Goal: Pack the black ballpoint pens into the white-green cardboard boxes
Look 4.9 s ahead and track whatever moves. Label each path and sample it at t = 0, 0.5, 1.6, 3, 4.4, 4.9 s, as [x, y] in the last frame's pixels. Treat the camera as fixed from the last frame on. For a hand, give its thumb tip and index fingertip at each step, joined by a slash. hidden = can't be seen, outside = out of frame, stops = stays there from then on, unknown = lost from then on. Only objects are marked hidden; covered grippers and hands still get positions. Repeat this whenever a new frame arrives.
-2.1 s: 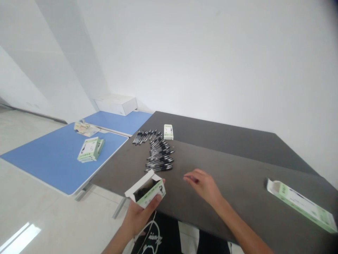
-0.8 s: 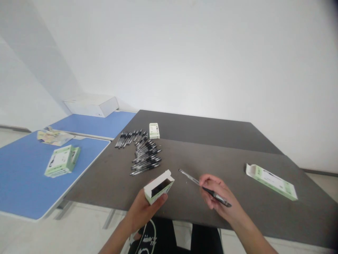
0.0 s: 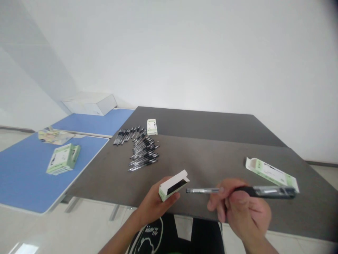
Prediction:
white-green cardboard pen box: [173, 186] [171, 191] [97, 193] [168, 185] [153, 206] [153, 184]
black ballpoint pen: [240, 191] [188, 182] hidden hidden hidden hidden
black ballpoint pen: hidden hidden [143, 167] [220, 183] hidden hidden
left hand: [178, 195]/[181, 180] [177, 196]/[181, 181] [112, 185]/[112, 176] [174, 192]/[175, 180] [167, 196]/[167, 180] [160, 192]/[158, 178]
right hand: [234, 195]/[219, 198] [177, 186]/[175, 193] [148, 171]/[148, 166] [229, 178]/[217, 182] [197, 203]/[197, 183] [196, 189]/[192, 182]

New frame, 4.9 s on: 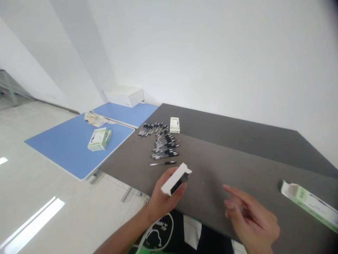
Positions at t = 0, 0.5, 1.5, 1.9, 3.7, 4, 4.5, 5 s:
white-green cardboard pen box: [176, 181] [178, 185] [181, 195] [159, 188] [190, 194] [193, 201] [195, 191] [167, 188]
black ballpoint pen: [163, 163] [163, 163] [163, 163] [163, 163] outside [232, 213] hidden hidden
right hand: [225, 199]/[223, 191] [192, 193]/[196, 182] [186, 200]/[189, 200] [194, 178]/[193, 173] [259, 251]/[239, 252] [213, 207]/[206, 213] [220, 207]/[229, 190] [207, 176]/[207, 168]

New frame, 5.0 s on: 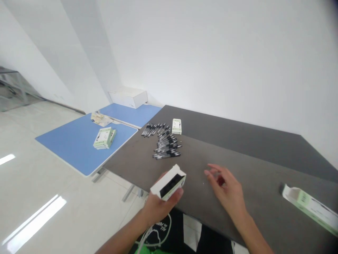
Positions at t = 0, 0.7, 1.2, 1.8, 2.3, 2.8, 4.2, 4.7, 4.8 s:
white-green cardboard pen box: [169, 184] [136, 172] [148, 175] [176, 182] [190, 192] [197, 203] [179, 194] [151, 177] [143, 182]
black ballpoint pen: hidden [167, 157] [170, 162] [238, 208] hidden hidden hidden hidden hidden
left hand: [180, 188]/[180, 175] [147, 170]/[147, 165] [158, 177]/[160, 170] [182, 189]/[185, 179] [195, 202]/[199, 187] [199, 213]/[203, 193] [192, 201]/[192, 186] [162, 179]/[161, 171] [157, 177]/[157, 169]
right hand: [208, 175]/[208, 167] [171, 162]/[170, 157] [174, 162]/[174, 162] [247, 204]/[246, 229] unknown

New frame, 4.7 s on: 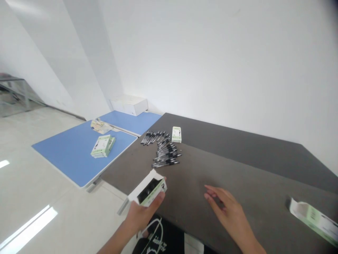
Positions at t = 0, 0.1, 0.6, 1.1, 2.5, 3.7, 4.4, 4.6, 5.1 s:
white-green cardboard pen box: [149, 190] [142, 196] [173, 176] [214, 179] [217, 194] [217, 198] [219, 193] [219, 191] [221, 186]
left hand: [162, 193]/[161, 183] [157, 191]/[156, 181] [183, 179]/[183, 172] [221, 188]/[218, 184] [223, 189]/[217, 177] [221, 195]/[217, 176] [221, 196]/[219, 177] [221, 196]/[219, 177] [219, 194]/[218, 173]
right hand: [208, 197]/[205, 189] [204, 196]/[201, 188] [255, 206]/[263, 194] [241, 193]/[240, 175] [228, 177]/[221, 174] [227, 183]/[220, 175] [227, 185]/[224, 175] [226, 186]/[222, 178] [227, 187]/[227, 176]

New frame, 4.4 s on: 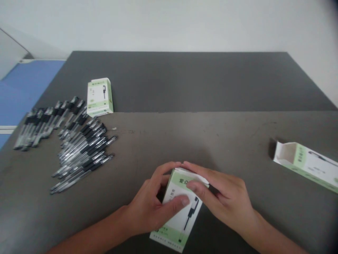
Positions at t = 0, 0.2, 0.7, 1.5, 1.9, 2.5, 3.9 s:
white-green cardboard pen box: [178, 209] [178, 209] [179, 204] [175, 213] [163, 207] [173, 209] [177, 199]
left hand: [185, 201]/[179, 165] [184, 202]/[179, 168] [180, 207]/[171, 172] [182, 229]/[173, 215] [178, 217]/[173, 183] [184, 229]/[177, 190] [197, 218]/[182, 183]
right hand: [192, 183]/[185, 166] [190, 190]/[183, 173] [191, 198]/[189, 175] [198, 228]/[192, 227] [186, 235]/[159, 218] [199, 217]/[160, 232] [196, 230]/[161, 229]

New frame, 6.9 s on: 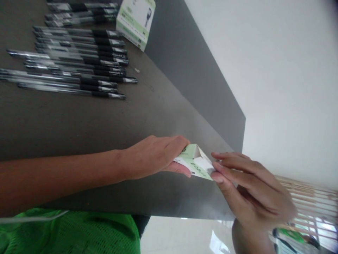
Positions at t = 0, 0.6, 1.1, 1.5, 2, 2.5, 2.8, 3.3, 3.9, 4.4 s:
white-green cardboard pen box: [195, 162] [194, 160] [195, 158] [194, 161] [194, 161] [193, 161] [193, 161] [192, 160] [189, 165] [182, 163]
left hand: [188, 175]/[183, 153] [188, 174]/[183, 152] [189, 173]/[184, 151] [190, 175]/[185, 153] [192, 178]/[185, 156] [192, 177]/[186, 155] [192, 177]/[184, 157] [194, 174]/[184, 157] [184, 177]/[175, 159] [185, 176]/[169, 158]
right hand: [211, 174]/[216, 168] [213, 168]/[216, 172] [212, 166]/[216, 170] [206, 170]/[206, 167] [194, 170]/[204, 151] [201, 170]/[202, 153] [199, 172]/[201, 154] [192, 171]/[196, 154] [211, 194]/[242, 165] [199, 183]/[197, 165]

